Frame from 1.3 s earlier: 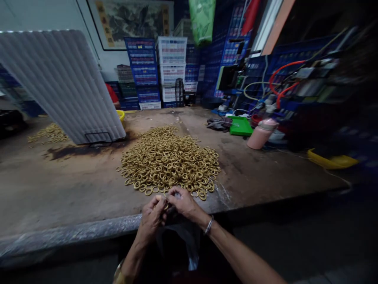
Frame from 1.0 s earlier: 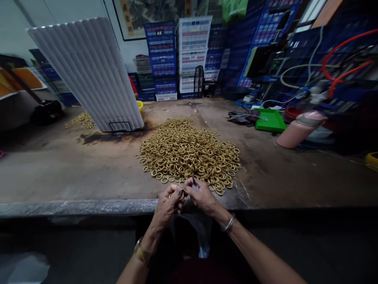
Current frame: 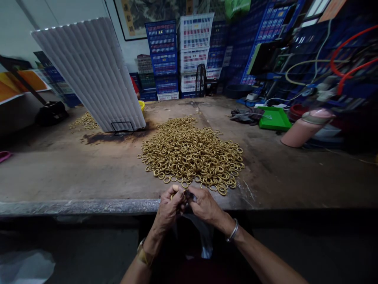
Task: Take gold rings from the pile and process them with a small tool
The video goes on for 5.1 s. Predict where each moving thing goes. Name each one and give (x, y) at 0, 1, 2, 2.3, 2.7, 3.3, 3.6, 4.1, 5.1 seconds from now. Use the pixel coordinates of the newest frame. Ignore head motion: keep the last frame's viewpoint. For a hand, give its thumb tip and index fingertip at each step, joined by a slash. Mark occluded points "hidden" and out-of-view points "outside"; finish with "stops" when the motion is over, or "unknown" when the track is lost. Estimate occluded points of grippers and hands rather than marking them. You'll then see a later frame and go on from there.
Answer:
small dark hand tool: (191, 196) (190, 198) (196, 178) (195, 178) (192, 177) (209, 173) (209, 174) (209, 174) (204, 182)
left hand: (182, 192)/(181, 195) (182, 193)/(182, 198) (201, 240)/(205, 233) (200, 221)/(203, 220) (194, 201)/(193, 204) (194, 181)/(196, 178) (197, 182)/(199, 181) (198, 179)/(198, 182) (201, 177)/(198, 180)
right hand: (188, 197)/(187, 202) (187, 199)/(187, 205) (200, 180)/(199, 180) (199, 183)/(198, 179) (200, 181)/(196, 179) (200, 178)/(203, 181) (201, 178)/(203, 181) (199, 174)/(201, 182) (203, 183)/(201, 186)

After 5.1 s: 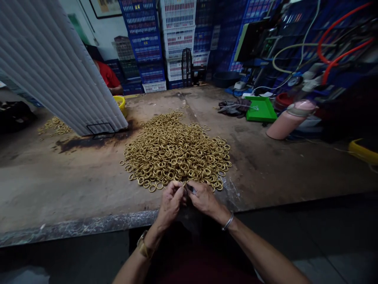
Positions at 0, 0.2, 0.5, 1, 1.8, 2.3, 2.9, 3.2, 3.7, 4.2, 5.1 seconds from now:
small dark hand tool: (190, 189) (189, 191) (201, 180) (188, 190) (194, 182) (192, 183) (194, 184) (185, 193) (197, 184) (186, 189) (189, 193)
gold ring: (184, 185) (185, 188) (177, 191) (168, 195) hidden hidden hidden hidden hidden hidden hidden
gold ring: hidden hidden hidden hidden (181, 187) (182, 188) (182, 192) (179, 193) (170, 197) hidden hidden
left hand: (185, 187)/(183, 189) (186, 190)/(185, 192) (176, 191)/(175, 193) (166, 193)/(169, 191) (180, 185)/(180, 181) (181, 188)/(182, 190) (179, 192)/(180, 196) (179, 191)/(179, 195) (167, 197)/(169, 199) (169, 196)/(170, 203) (182, 200)/(182, 199)
right hand: (189, 190)/(187, 193) (192, 193)/(188, 193) (199, 183)/(198, 185) (193, 194)/(189, 187) (184, 185)/(186, 188) (184, 182)/(184, 184) (185, 184)/(185, 192) (186, 195)/(183, 197) (194, 186)/(193, 185) (190, 194)/(187, 188) (181, 191)/(180, 195)

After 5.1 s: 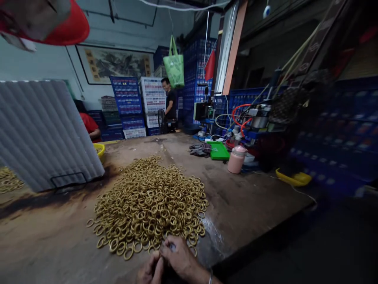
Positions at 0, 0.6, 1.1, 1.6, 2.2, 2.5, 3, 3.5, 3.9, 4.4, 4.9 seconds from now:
small dark hand tool: (172, 247) (171, 241) (170, 236) (162, 264) (164, 259) (189, 243) (190, 250) (181, 255) (178, 257) (180, 259) (171, 280)

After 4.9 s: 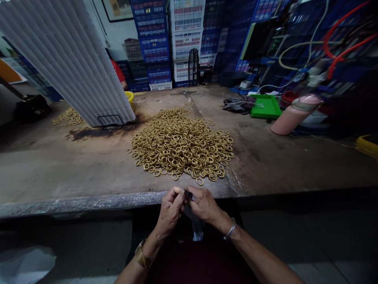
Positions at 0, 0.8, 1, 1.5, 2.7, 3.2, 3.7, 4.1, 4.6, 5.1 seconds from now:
small dark hand tool: (189, 195) (201, 181) (200, 180) (194, 186) (189, 193) (188, 191) (174, 180) (180, 176) (188, 180) (187, 183)
small bunch of gold rings: hidden (175, 209) (176, 207) hidden hidden hidden (164, 212) (162, 204) hidden hidden
gold ring: hidden hidden hidden (188, 187) (183, 191) (182, 196) hidden hidden hidden hidden
gold ring: hidden hidden hidden hidden hidden hidden hidden (176, 176) (177, 190) (178, 192)
left hand: (184, 192)/(184, 199) (179, 193)/(182, 194) (177, 192)/(182, 193) (182, 187)/(183, 185) (181, 190)/(181, 197) (182, 197)/(181, 205) (167, 196)/(170, 195) (165, 189)/(166, 192) (174, 188)/(176, 190) (177, 190)/(179, 197)
right hand: (191, 199)/(187, 200) (200, 184)/(202, 180) (200, 183)/(202, 179) (192, 188)/(191, 185) (185, 193)/(187, 199) (188, 195)/(186, 197) (176, 182)/(175, 179) (178, 180)/(179, 182) (177, 186)/(182, 190) (178, 186)/(181, 190)

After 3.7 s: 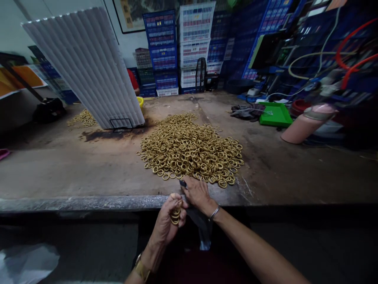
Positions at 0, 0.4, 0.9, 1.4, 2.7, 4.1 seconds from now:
small dark hand tool: (183, 184) (190, 181) (199, 185) stops
small bunch of gold rings: (175, 216) (173, 208) hidden hidden (180, 208) hidden
gold ring: hidden (186, 180) (187, 194) (188, 196) (184, 193) hidden
left hand: (178, 200)/(180, 199) (176, 193)/(176, 195) (185, 192)/(186, 194) (188, 194)/(190, 202) (182, 192)/(184, 198) (188, 191)/(189, 196)
right hand: (185, 186)/(184, 183) (188, 184)/(188, 186) (188, 191)/(192, 195) (189, 190)/(191, 195) (199, 187)/(197, 183) (189, 187)/(191, 192)

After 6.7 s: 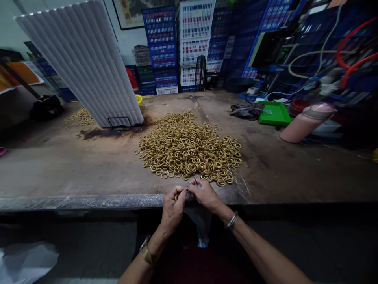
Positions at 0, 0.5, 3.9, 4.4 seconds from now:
left hand: (187, 191)/(188, 195) (185, 191)/(186, 196) (186, 183)/(186, 189) unknown
right hand: (187, 185)/(191, 190) (187, 187)/(188, 191) (186, 180)/(188, 186) (189, 186)/(188, 181)

